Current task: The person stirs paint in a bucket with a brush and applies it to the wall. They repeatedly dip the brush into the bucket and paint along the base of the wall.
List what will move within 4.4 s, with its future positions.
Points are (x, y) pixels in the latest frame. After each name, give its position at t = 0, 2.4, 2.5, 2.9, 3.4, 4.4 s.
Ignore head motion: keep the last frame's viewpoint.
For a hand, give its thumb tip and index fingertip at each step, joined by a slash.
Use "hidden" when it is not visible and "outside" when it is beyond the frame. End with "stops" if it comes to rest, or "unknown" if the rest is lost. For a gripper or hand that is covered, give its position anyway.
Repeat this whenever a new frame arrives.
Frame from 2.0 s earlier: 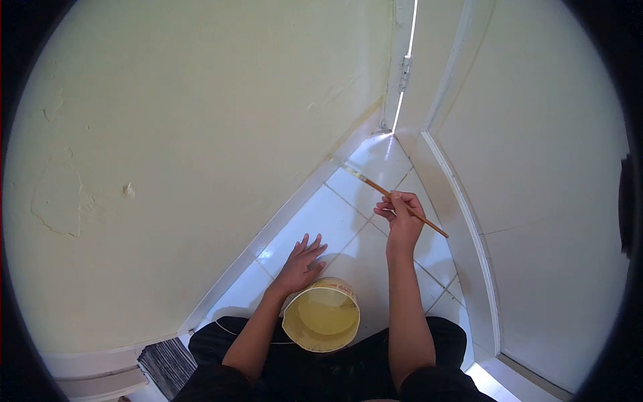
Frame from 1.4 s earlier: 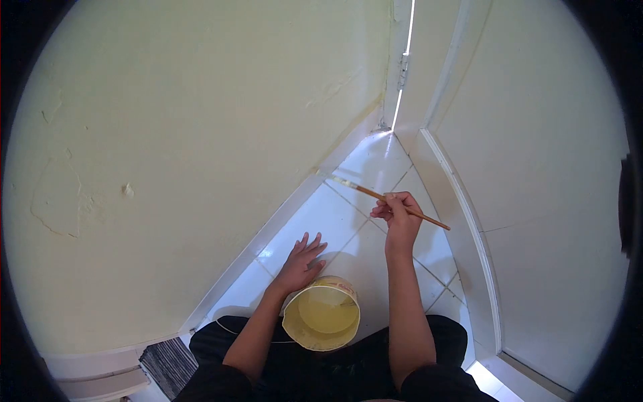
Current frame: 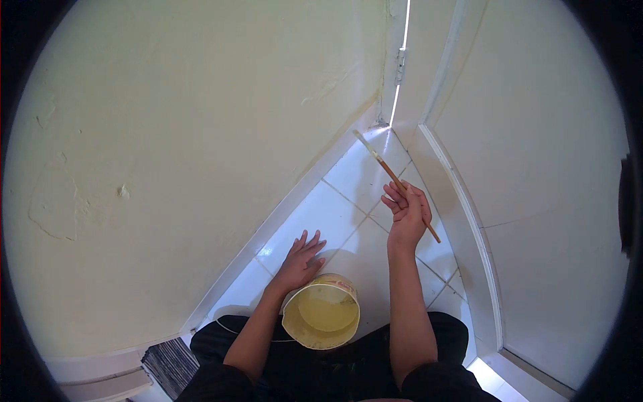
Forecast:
wooden-handled paintbrush: (398, 183) (390, 190) (394, 184) (394, 183) (387, 192) (389, 191)
right hand: (410, 187)/(403, 183) (404, 192)/(399, 191) (405, 190)/(400, 189) (404, 189)/(399, 188) (400, 193)/(396, 193) (400, 195)/(395, 195)

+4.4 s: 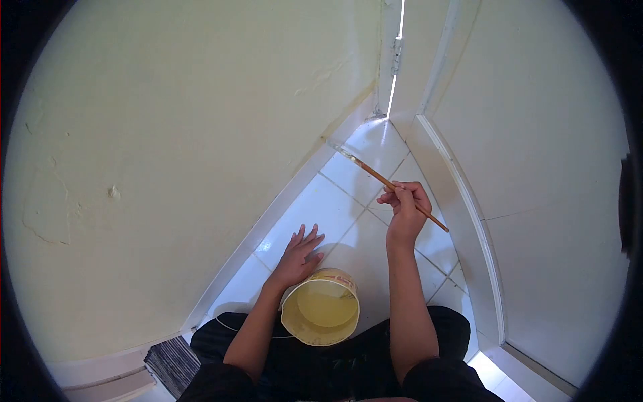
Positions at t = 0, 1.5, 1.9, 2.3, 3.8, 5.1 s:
wooden-handled paintbrush: (387, 183) (399, 173) (396, 168) (390, 165) (406, 213) (355, 343)
right hand: (398, 187)/(393, 187) (412, 178)/(405, 174) (409, 179)/(403, 171) (402, 177)/(396, 166) (444, 212)/(433, 223) (357, 344)/(361, 340)

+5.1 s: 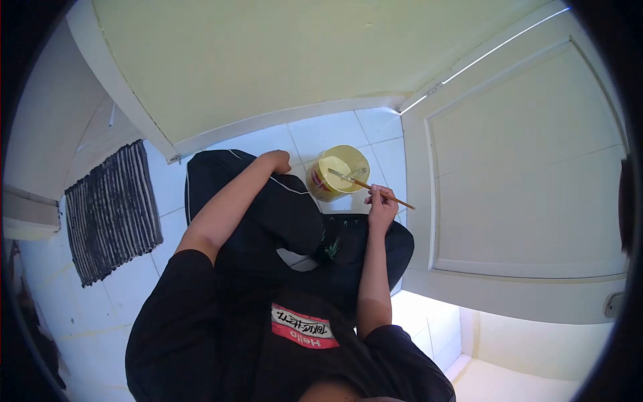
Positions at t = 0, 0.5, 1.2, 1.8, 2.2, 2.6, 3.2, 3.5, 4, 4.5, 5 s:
left hand: (296, 164)/(286, 162) (291, 167)/(282, 164) (289, 169)/(279, 164) (287, 166)/(275, 161) (282, 143)/(274, 141) (132, 54)/(168, 29) (396, 398)/(422, 361) (387, 395)/(413, 360) outside/(415, 371) (351, 396)/(391, 367) outside
right hand: (375, 186)/(374, 188) (365, 179)/(365, 180) (364, 180)/(363, 183) (366, 181)/(364, 184) (364, 183)/(362, 186) stops

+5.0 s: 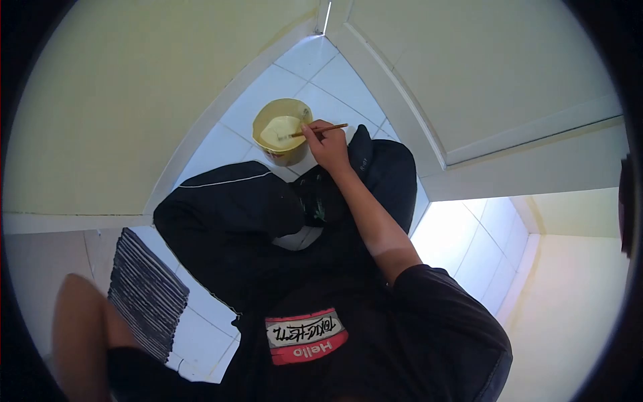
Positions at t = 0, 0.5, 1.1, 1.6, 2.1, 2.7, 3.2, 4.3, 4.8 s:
wooden-handled paintbrush: (312, 131) (310, 129) (310, 144) (310, 146) (309, 141) (312, 139) (314, 142) (343, 117) (348, 49)
left hand: outside (200, 143)/(203, 144) (227, 163)/(222, 166) stops
right hand: (305, 129)/(307, 132) (305, 128)/(308, 129) (307, 139)/(309, 144) (305, 138)/(310, 146) (308, 141)/(310, 139) (311, 141)/(312, 140) (317, 145)/(313, 141) (375, 120)/(364, 119) (363, 52)/(361, 53)

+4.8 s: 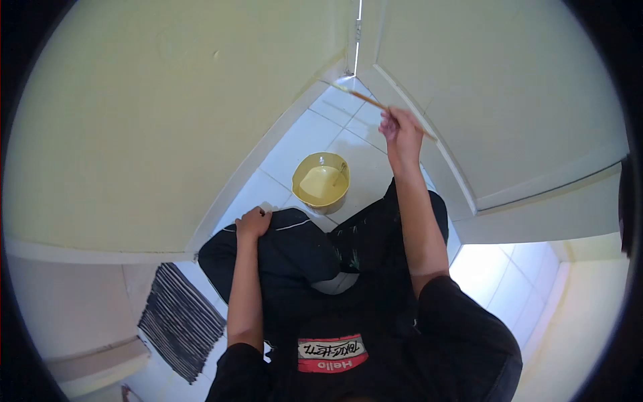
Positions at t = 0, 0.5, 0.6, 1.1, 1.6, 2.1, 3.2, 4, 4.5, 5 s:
wooden-handled paintbrush: (380, 107) (365, 101) (365, 99) (354, 99) (349, 99) (349, 103) (348, 101) (350, 102) (346, 105) (344, 104)
left hand: (271, 213)/(262, 215) (273, 203)/(267, 206) (273, 191)/(268, 194) (281, 177)/(282, 184) stops
right hand: (394, 109)/(392, 110) (373, 100)/(371, 103) (375, 100)/(373, 102) (360, 100)/(358, 102) (355, 101)/(353, 103) stops

